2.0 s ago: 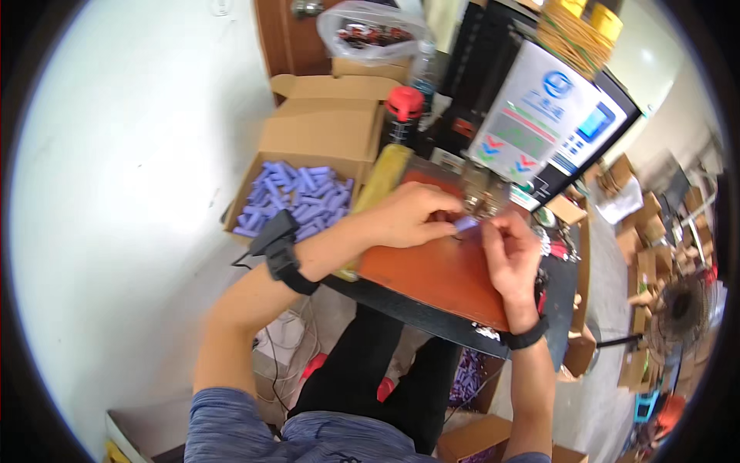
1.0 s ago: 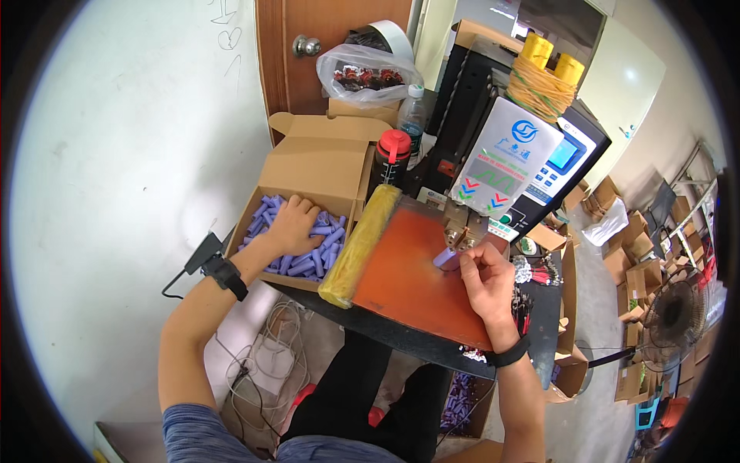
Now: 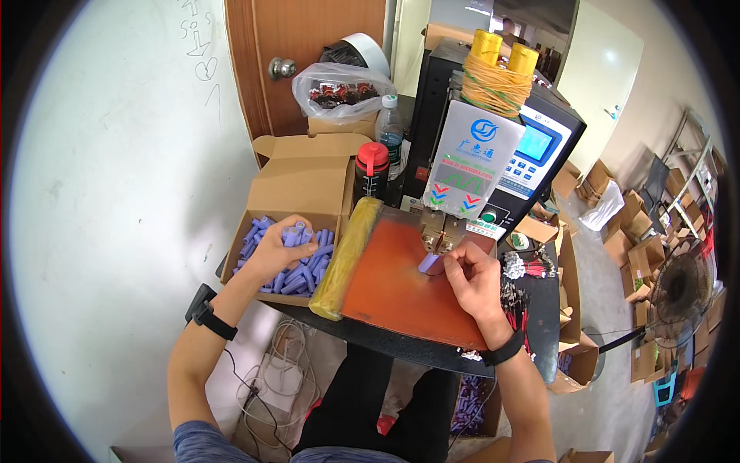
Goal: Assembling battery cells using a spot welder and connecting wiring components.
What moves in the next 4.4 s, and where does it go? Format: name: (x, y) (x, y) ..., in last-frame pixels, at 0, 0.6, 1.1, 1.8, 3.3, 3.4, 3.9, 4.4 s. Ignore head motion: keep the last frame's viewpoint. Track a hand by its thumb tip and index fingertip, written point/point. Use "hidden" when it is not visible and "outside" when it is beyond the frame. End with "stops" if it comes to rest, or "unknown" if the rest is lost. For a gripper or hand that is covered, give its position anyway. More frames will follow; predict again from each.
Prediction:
purple battery cell with wire lead: (429, 263) (427, 262) (459, 269) hidden hidden hidden hidden hidden
handful of purple battery cells: (296, 236) (397, 235) (409, 257) (400, 254) (409, 256) (407, 254) stops
left hand: (314, 247)/(310, 236) (419, 250)/(413, 242) (420, 276)/(416, 261) (413, 270)/(418, 260) (420, 271)/(423, 251) (421, 268)/(423, 247) (419, 271)/(421, 251) (419, 267)/(419, 251)
right hand: (447, 259)/(450, 263) (447, 257)/(450, 261) (481, 274)/(479, 279) (528, 338)/(530, 340) (444, 254)/(444, 253) (443, 260)/(443, 257) (447, 262)/(450, 259) (447, 261)/(451, 259)

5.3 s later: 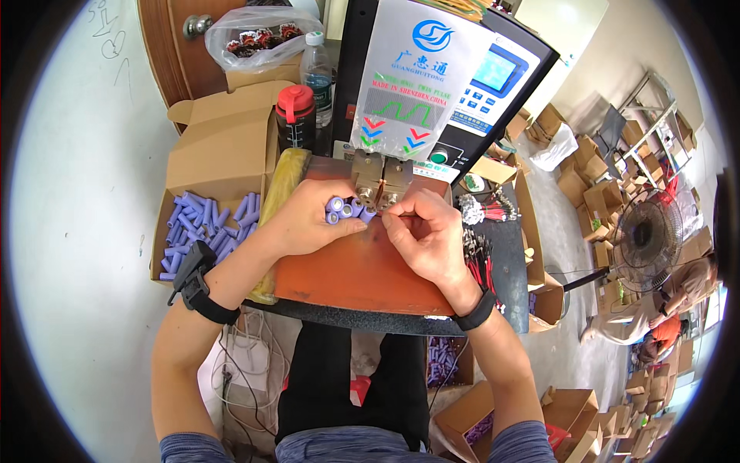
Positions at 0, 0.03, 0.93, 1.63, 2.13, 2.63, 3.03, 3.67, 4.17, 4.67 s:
purple battery cell: (368, 214) (368, 214) hidden (368, 212) (371, 212) (370, 212) (368, 213) (388, 215) (522, 328) hidden
red wire lead with connector: (388, 212) (389, 212) (399, 204) (392, 207) (396, 207) (392, 210) (391, 210) (404, 202) (542, 322) hidden
left hand: (363, 229)/(364, 208) (363, 229)/(364, 207) (361, 219)/(366, 201) (366, 220)/(361, 213) (370, 226)/(363, 214) (371, 225)/(366, 215) (368, 226)/(365, 214) (361, 236)/(355, 212) (359, 242)/(362, 226) (354, 226)/(352, 209)
right hand: (389, 220)/(394, 218) (389, 220)/(395, 218) (407, 206)/(409, 202) (397, 212)/(398, 206) (397, 213)/(399, 209) (391, 216)/(393, 213) (389, 216)/(392, 212) (403, 204)/(405, 204) (543, 317)/(541, 315) (489, 283)/(495, 287)

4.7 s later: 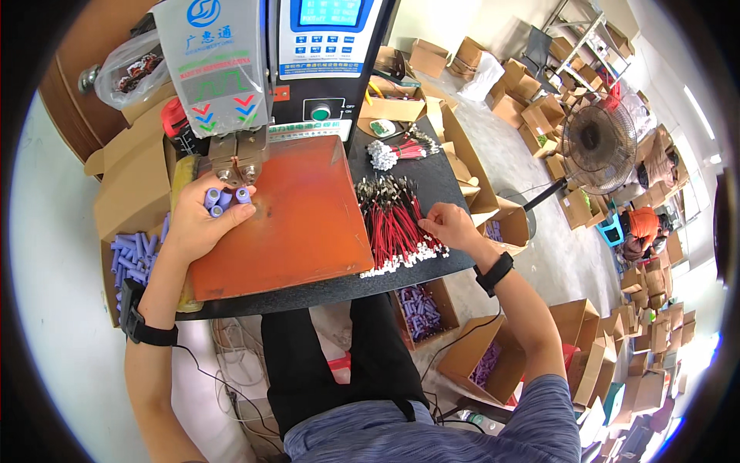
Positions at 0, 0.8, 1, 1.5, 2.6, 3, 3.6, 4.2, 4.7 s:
handful of purple battery cells: (223, 200) (232, 203) (234, 206) (233, 203) (229, 205) (205, 210) (207, 198) stops
purple battery cell: (244, 196) (258, 194) (260, 194) (259, 192) (254, 195) (221, 201) (231, 199) stops
red wire lead with connector: (421, 222) (363, 178) (284, 171) (283, 173) (271, 182) (295, 179) (325, 176) stops
left hand: (249, 211)/(243, 195) (258, 209)/(258, 190) (259, 209)/(261, 191) (258, 207)/(255, 195) (255, 209)/(255, 192) (232, 209)/(225, 203) (227, 192)/(225, 180) (234, 205)/(228, 192) (235, 210)/(225, 190)
right hand: (425, 223)/(433, 225) (389, 179)/(376, 174) (285, 168)/(283, 167) (281, 178)/(280, 176) (267, 189)/(264, 185) (255, 193)/(255, 183) (258, 190)/(260, 173) stops

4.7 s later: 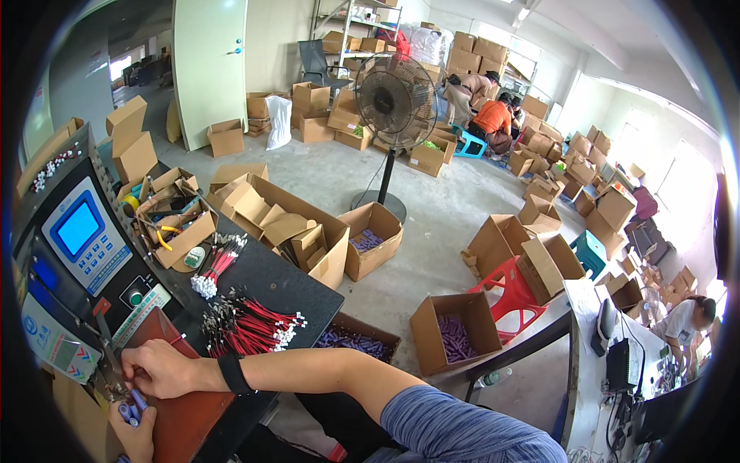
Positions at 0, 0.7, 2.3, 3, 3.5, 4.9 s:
purple battery cell: (139, 399) hidden hidden (149, 388) stops
red wire lead with connector: (173, 343) (162, 350) hidden hidden (146, 373) (150, 377)
left hand: (147, 405)/(132, 394) (129, 401)/(122, 401) unknown
right hand: (141, 381)/(138, 376) (149, 397)/(143, 395) (123, 383)/(120, 376) (146, 370)/(142, 366) (148, 379)/(146, 376) (150, 384)/(147, 377)

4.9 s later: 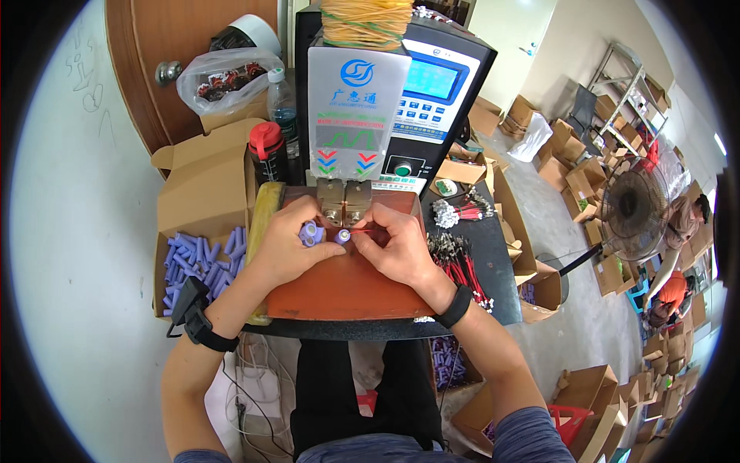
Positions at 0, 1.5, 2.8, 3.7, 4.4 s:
handful of purple battery cells: (311, 234) (289, 219) (292, 225) (321, 238) (324, 243)
red wire lead with connector: hidden hidden hidden (444, 224) (369, 225)
left hand: (340, 246)/(329, 224) (307, 232)/(311, 215) (314, 235)/(319, 219) (342, 254)/(342, 233) (342, 254)/(347, 234)
right hand: (354, 234)/(359, 228) (514, 195)/(525, 158) (433, 249)/(435, 250) (441, 231)/(441, 228) (364, 224)/(367, 222)

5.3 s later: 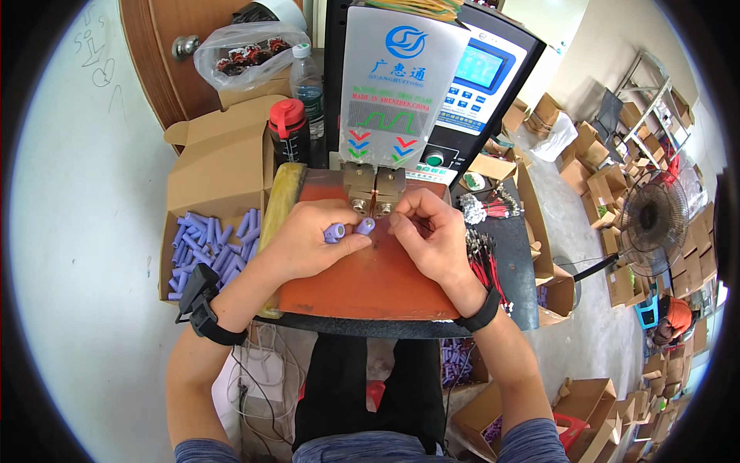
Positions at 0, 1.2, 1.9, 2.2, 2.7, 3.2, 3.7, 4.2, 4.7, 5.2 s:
handful of purple battery cells: (343, 231) (343, 228) (345, 227) (297, 219) (300, 210) (314, 214) (312, 222) (322, 221) (315, 217) (316, 219)
red wire lead with connector: (400, 215) (390, 220) (391, 219) (404, 214) (422, 207) hidden hidden hidden hidden hidden
left hand: (364, 242)/(365, 225) (368, 238)/(358, 227) (364, 240)/(361, 225) (320, 229)/(316, 217) (323, 209)/(323, 200) (336, 223)/(334, 213) (326, 229)/(329, 215) (339, 228)/(342, 219) (332, 223)/(332, 220) (336, 225)/(337, 212)
right hand: (394, 217)/(396, 216) (383, 224)/(387, 221) (383, 225)/(388, 221) (372, 223)/(383, 200) (370, 211)/(378, 206) (361, 207)/(370, 202) (379, 219)/(388, 209) (378, 205)/(386, 201) (369, 209)/(380, 207) (374, 199)/(381, 195)

